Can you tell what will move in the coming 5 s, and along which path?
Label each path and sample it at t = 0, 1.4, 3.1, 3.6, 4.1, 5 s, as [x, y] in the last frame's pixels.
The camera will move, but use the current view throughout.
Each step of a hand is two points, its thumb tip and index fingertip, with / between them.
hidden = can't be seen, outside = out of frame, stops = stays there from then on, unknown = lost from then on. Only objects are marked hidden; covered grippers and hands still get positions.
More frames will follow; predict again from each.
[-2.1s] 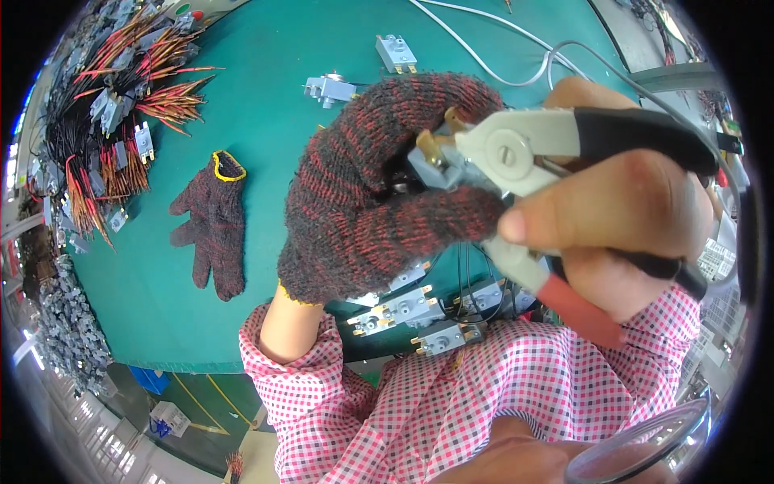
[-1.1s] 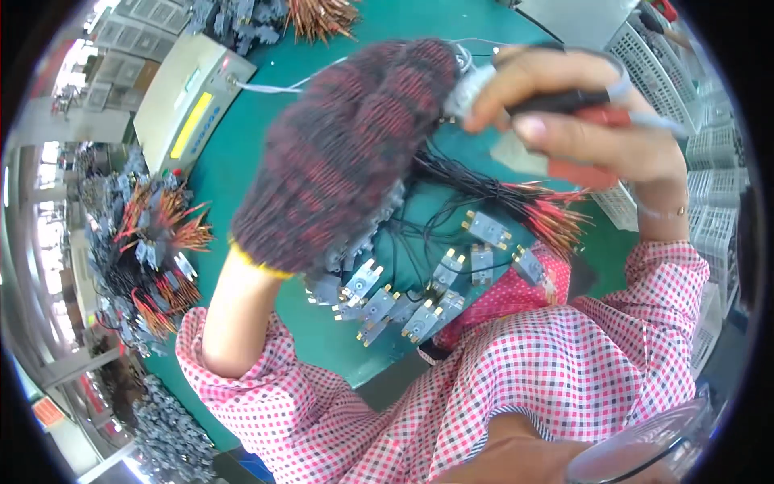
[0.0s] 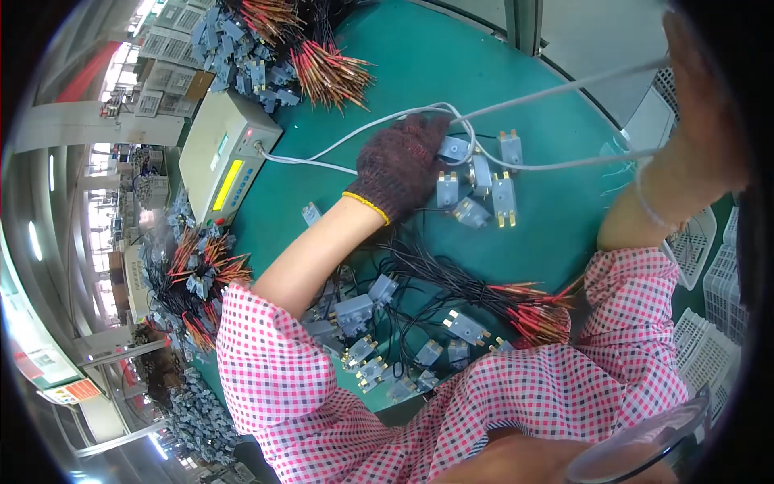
black-handled test clip: hidden hidden hidden outside [329, 159] [335, 220]
red-handled test clip: hidden hidden hidden [515, 112] [386, 237] [395, 287]
grey wired switch with brass terminals: [455, 149] hidden [389, 239] [284, 249] [284, 267] [308, 251]
left hand: [438, 159]/[436, 125] [453, 138]/[459, 106] [390, 262]/[434, 210] [314, 253]/[298, 215] [316, 274]/[291, 225] [325, 266]/[289, 211]

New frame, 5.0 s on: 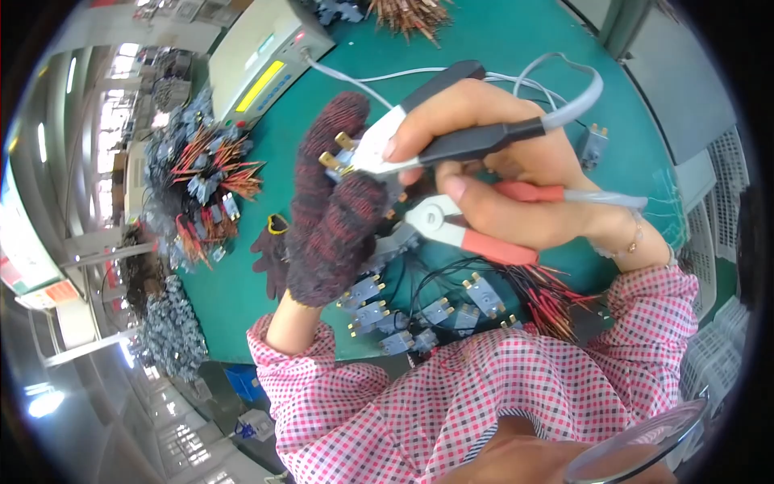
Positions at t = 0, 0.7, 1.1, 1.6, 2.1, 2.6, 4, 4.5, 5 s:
black-handled test clip: [417, 127] [417, 125] [419, 130] [415, 140] [424, 140] [421, 139] [418, 140] [507, 55] outside
red-handled test clip: [469, 227] [457, 206] [457, 203] [452, 214] [457, 218] [455, 218] [454, 226] [557, 31] [578, 40]
grey wired switch with brass terminals: [351, 163] [364, 180] [364, 179] [364, 180] [364, 180] [362, 182] [364, 178] hidden hidden
grey wired switch with brass terminals: [509, 177] [509, 177] [509, 177] [509, 177] [509, 177] [509, 177] [509, 177] [509, 177] [486, 199]
left hand: [370, 184]/[337, 114] [379, 204]/[333, 129] [383, 209]/[335, 128] unknown
right hand: [463, 185]/[402, 154] [453, 168]/[400, 149] [460, 168]/[403, 151] [448, 179]/[404, 164] [455, 187]/[416, 172] [450, 195]/[412, 175] [439, 195]/[406, 177] [550, 8]/outside outside

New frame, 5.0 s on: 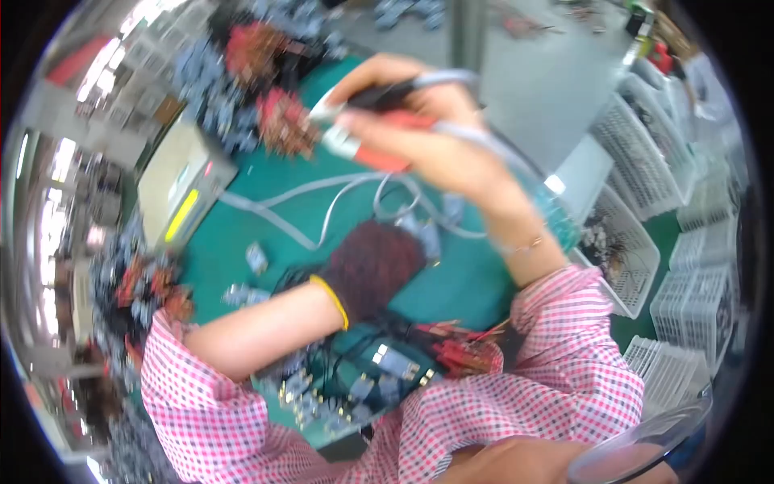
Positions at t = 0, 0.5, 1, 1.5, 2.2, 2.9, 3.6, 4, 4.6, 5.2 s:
black-handled test clip: [369, 99] [346, 111] [327, 154] [289, 243] [291, 232] [287, 249] [278, 242] [282, 245] [291, 252] [290, 248]
red-handled test clip: [365, 145] [350, 152] [338, 197] [320, 291] [323, 286] [320, 305] stops
grey wired switch with brass terminals: [345, 284] [350, 317] [244, 270] [231, 277] [243, 294] [243, 301] [240, 287] [239, 287] [247, 285] [250, 289]
left hand: [394, 255]/[403, 242] [351, 338]/[363, 301] [262, 293]/[257, 236] [271, 288]/[253, 231] [282, 313]/[260, 234] [287, 304]/[262, 241] [279, 291]/[254, 233] [281, 293]/[252, 232] [287, 293]/[261, 234] unknown
right hand: [341, 122]/[335, 107] [335, 135]/[323, 118] [315, 186]/[301, 174] [310, 281]/[284, 264] [313, 263]/[284, 245] [312, 279]/[277, 266] [306, 286]/[273, 254] [309, 285]/[272, 259] [327, 269]/[273, 272] [317, 268]/[279, 269]

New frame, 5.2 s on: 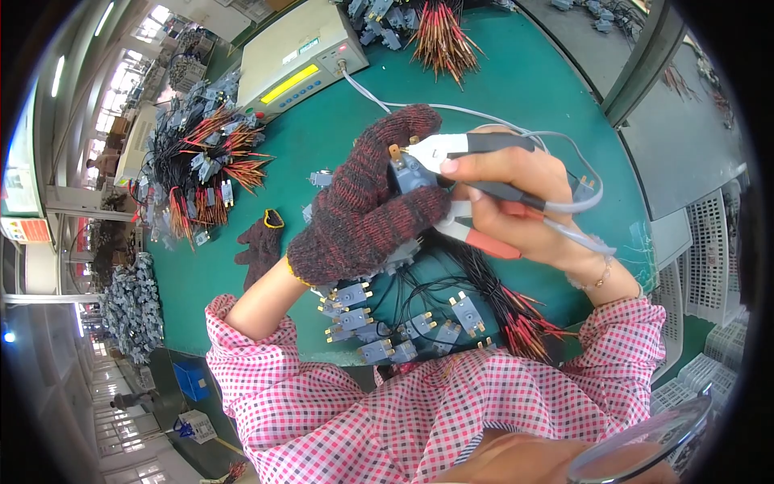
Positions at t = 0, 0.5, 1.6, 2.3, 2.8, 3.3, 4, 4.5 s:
black-handled test clip: [466, 155] [465, 170] hidden [652, 55] [514, 124] [480, 142] [487, 146] [498, 128]
red-handled test clip: [474, 231] [469, 244] [648, 102] [629, 93] [533, 206] [484, 229] [489, 227] [506, 210]
grey wired switch with brass terminals: hidden hidden hidden [532, 194] [439, 182] [400, 164] [421, 164] [419, 158]
right hand: [477, 190]/[450, 171] [476, 212]/[445, 194] [658, 75]/[653, 56] [637, 64]/[634, 40] [524, 162]/[502, 126] [481, 196]/[461, 155] [489, 187]/[471, 157] [498, 169]/[484, 133]

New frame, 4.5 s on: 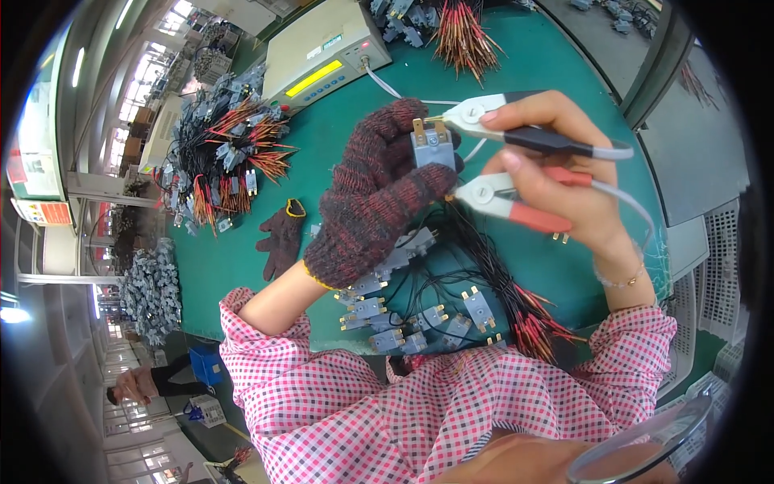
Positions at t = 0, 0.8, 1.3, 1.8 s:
black-handled test clip: [505, 121] [495, 141] hidden hidden
red-handled test clip: [513, 201] [494, 217] [672, 120] [668, 133]
grey wired switch with brass terminals: [433, 150] [437, 154] [330, 241] hidden
left hand: [441, 173]/[417, 111] [449, 177]/[424, 118] [328, 216]/[338, 200] [525, 204]/[530, 203]
right hand: [506, 161]/[492, 126] [494, 175]/[480, 152] [674, 74]/[660, 45] [655, 103]/[653, 65]

